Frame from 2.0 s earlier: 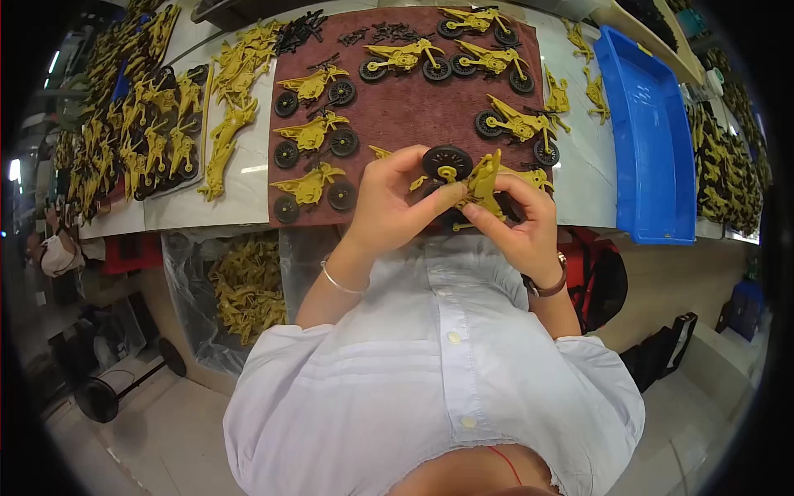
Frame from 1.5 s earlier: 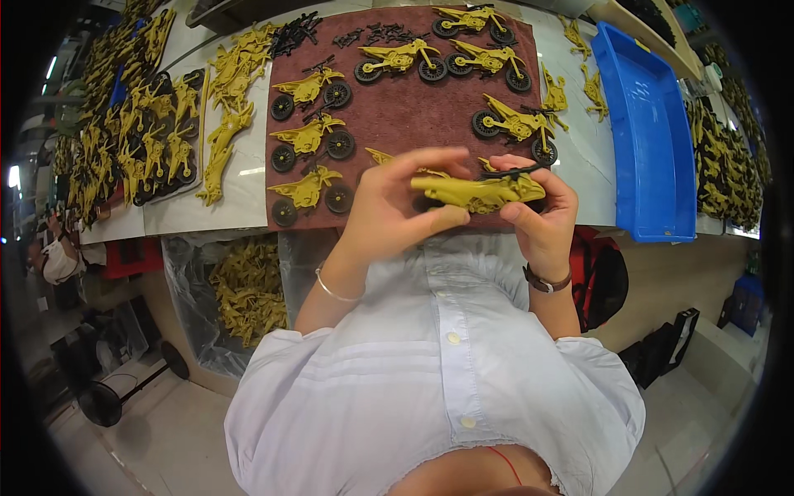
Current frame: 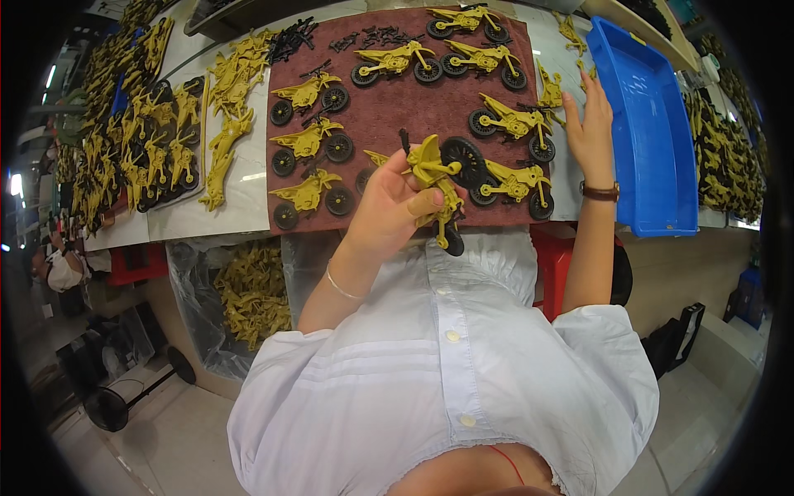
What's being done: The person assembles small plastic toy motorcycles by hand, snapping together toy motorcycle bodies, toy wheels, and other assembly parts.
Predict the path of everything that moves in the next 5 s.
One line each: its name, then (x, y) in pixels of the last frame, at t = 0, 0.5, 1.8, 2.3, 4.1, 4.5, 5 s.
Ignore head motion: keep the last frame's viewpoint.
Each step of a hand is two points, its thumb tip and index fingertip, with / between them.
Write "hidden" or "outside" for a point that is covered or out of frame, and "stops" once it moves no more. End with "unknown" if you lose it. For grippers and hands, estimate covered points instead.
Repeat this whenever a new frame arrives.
yellow toy motorcycle: (437, 176) (404, 133) (403, 112) stops
yellow toy motorcycle: (378, 162) (378, 162) (378, 162) (416, 172) (444, 179) (449, 184) (459, 158)
yellow plastic motorcycle body shell: (586, 74) (591, 122) (590, 155) (582, 147) (442, 171) (444, 177) hidden
left hand: (439, 198)/(440, 146) (397, 147)/(404, 109) (367, 165)/(369, 152) (385, 154)/(383, 151) (428, 170)/(434, 161) (435, 185)/(443, 166) (443, 182)/(442, 168)
right hand: (567, 95)/(582, 75) (580, 129)/(588, 119) (593, 174)/(602, 171) (589, 169)/(596, 163) (477, 192)/(476, 172) (477, 189)/(471, 165) (493, 174)/(485, 153)

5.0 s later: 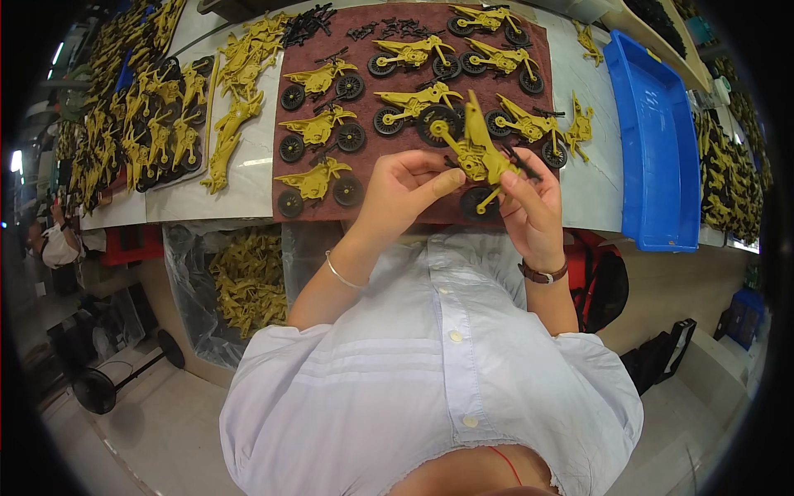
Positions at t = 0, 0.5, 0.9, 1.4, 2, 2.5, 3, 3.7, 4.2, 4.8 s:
yellow toy motorcycle: (479, 157) (483, 170) (485, 175) (500, 180) (510, 197) (516, 218) (512, 195) (496, 186) (475, 201) (458, 184)
left hand: (457, 180)/(457, 166) (456, 193)/(458, 182) (453, 184)/(454, 175) (461, 210)/(460, 186) (465, 217)/(467, 197) (469, 227)/(476, 203) (469, 219)/(471, 196) (453, 197)/(451, 192) (472, 228)/(466, 145) (434, 185)/(426, 142)
right hand: (508, 176)/(501, 154) (480, 194)/(479, 172) (474, 200)/(475, 166) (479, 209)/(485, 164) (476, 225)/(484, 187) (474, 245)/(487, 204) (480, 223)/(489, 186) (468, 214)/(470, 181) (458, 228)/(458, 201) (471, 212)/(479, 177)

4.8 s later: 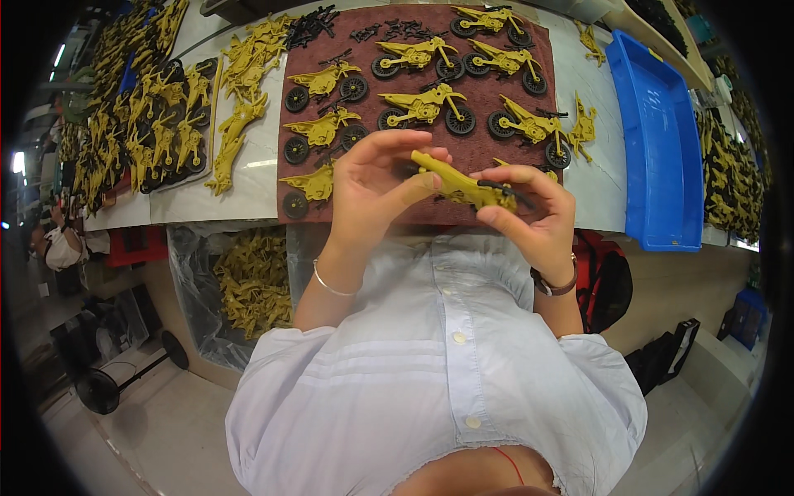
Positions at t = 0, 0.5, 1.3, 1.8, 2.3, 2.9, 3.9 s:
yellow toy motorcycle: (463, 186) (468, 203) (464, 175) (411, 162) stops
yellow toy motorcycle: (314, 186) (314, 186) (314, 186) (314, 186) (318, 188) (323, 185) (428, 184)
yellow plastic motorcycle body shell: (583, 126) (583, 126) (583, 126) (599, 143) (591, 142) (600, 129) (434, 173)
left hand: (439, 187)/(429, 144) (454, 229)/(457, 184) (460, 188)/(451, 145) (347, 147)/(342, 134) (288, 190)/(279, 187) (280, 170)/(306, 162) (421, 175)/(423, 157)
right hand: (475, 213)/(483, 178) (485, 202)/(487, 173) (506, 183)/(528, 134) (592, 157)/(597, 138) (597, 161)/(609, 155) (605, 165)/(611, 153) (474, 189)/(466, 167)

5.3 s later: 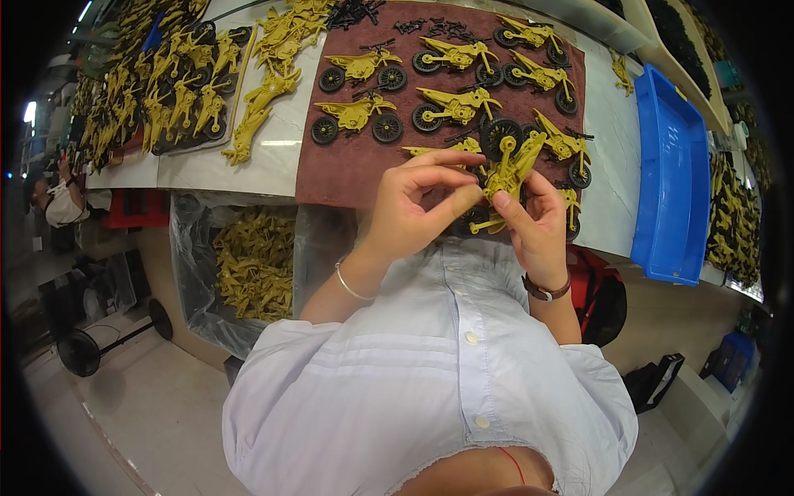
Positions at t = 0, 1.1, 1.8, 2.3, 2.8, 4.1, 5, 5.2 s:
yellow toy motorcycle: (505, 177) (511, 193) (481, 170) (485, 191) (496, 205) (347, 159) (324, 166) (324, 166)
yellow toy motorcycle: (354, 117) (354, 117) (354, 117) (354, 117) (354, 117) (354, 117) (360, 104) (364, 97)
yellow plastic motorcycle body shell: (622, 72) (622, 72) (622, 72) (622, 72) (622, 72) (616, 70) (615, 126) (586, 105)
left hand: (475, 199)/(478, 184) (497, 216)/(490, 184) (469, 184)/(460, 146) (466, 223)/(468, 174) (469, 228)/(468, 197) (347, 160)/(339, 133) (333, 88)/(326, 82) (330, 84)/(328, 78)
right hand: (493, 198)/(492, 167) (480, 224)/(489, 187) (493, 207)/(516, 159) (496, 208)/(501, 173) (481, 220)/(513, 166) (604, 80)/(621, 72) (619, 147)/(627, 145) (597, 128)/(608, 121)

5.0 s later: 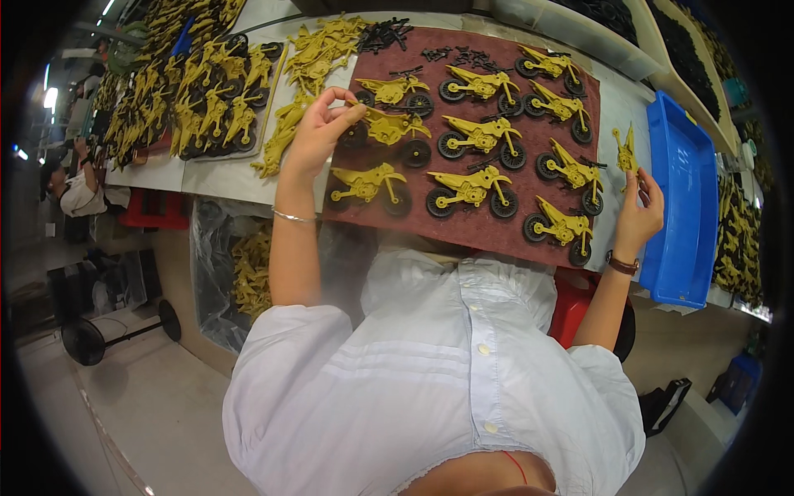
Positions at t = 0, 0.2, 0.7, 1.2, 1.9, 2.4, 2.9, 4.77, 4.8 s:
yellow toy motorcycle: (388, 129) (391, 123) (451, 169) (471, 187) (481, 190) (496, 196) (511, 176) (499, 211) (496, 212)
yellow plastic motorcycle body shell: (627, 154) (600, 134) (458, 153) (469, 175) (478, 181) (491, 188) hidden hidden hidden
left hand: (362, 112)/(356, 104) (360, 107)/(358, 101) (405, 138)/(427, 136) (425, 152)/(453, 151) (464, 178)/(468, 164) (477, 187)/(481, 166) (486, 195)/(486, 176) (505, 224)/(505, 195) (507, 224)/(507, 194)
right hand: (630, 174)/(638, 171) (609, 156)/(619, 149) (488, 176)/(492, 152) (502, 198)/(503, 175) (509, 201)/(513, 182) (519, 196)/(513, 185) (517, 204)/(514, 175) (489, 235)/(494, 204) (487, 236)/(494, 205)

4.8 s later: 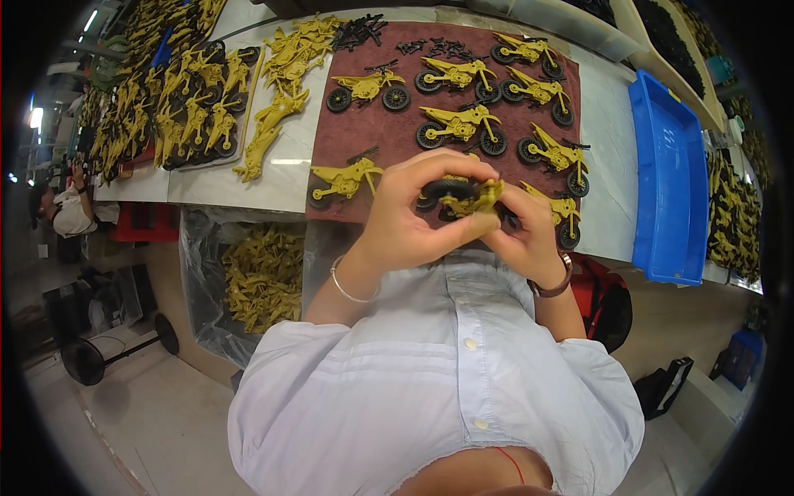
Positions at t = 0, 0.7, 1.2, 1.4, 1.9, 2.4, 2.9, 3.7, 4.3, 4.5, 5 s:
yellow toy motorcycle: (475, 198) (471, 201) (469, 192) (469, 194) (385, 154) (382, 139) (384, 137) (384, 137) (384, 137) (384, 137) hidden
yellow toy motorcycle: (366, 88) (366, 88) (366, 88) (366, 88) (366, 88) (366, 88) (366, 88) (366, 88) (374, 82) (372, 81) (426, 139)
yellow plastic motorcycle body shell: hidden hidden hidden hidden hidden hidden (299, 35) (437, 55) (517, 103) (519, 106) (441, 109)
left hand: (487, 210)/(485, 180) (450, 223)/(453, 175) (465, 219)/(462, 175) (464, 217)/(467, 179) (376, 142)/(381, 110) (295, 79)/(284, 67) (291, 53)/(291, 46) (368, 70)/(369, 60) (343, 62)/(350, 65) (340, 58)/(357, 63) (387, 107)/(418, 116)
right hand: (470, 224)/(474, 192) (478, 216)/(493, 167) (483, 217)/(496, 172) (488, 214)/(494, 178) (411, 175)/(421, 153) (397, 161)/(412, 129) (402, 95)/(401, 70) (427, 99)/(443, 48) (511, 133)/(503, 109) (524, 136)/(512, 112) (479, 140)/(474, 103)

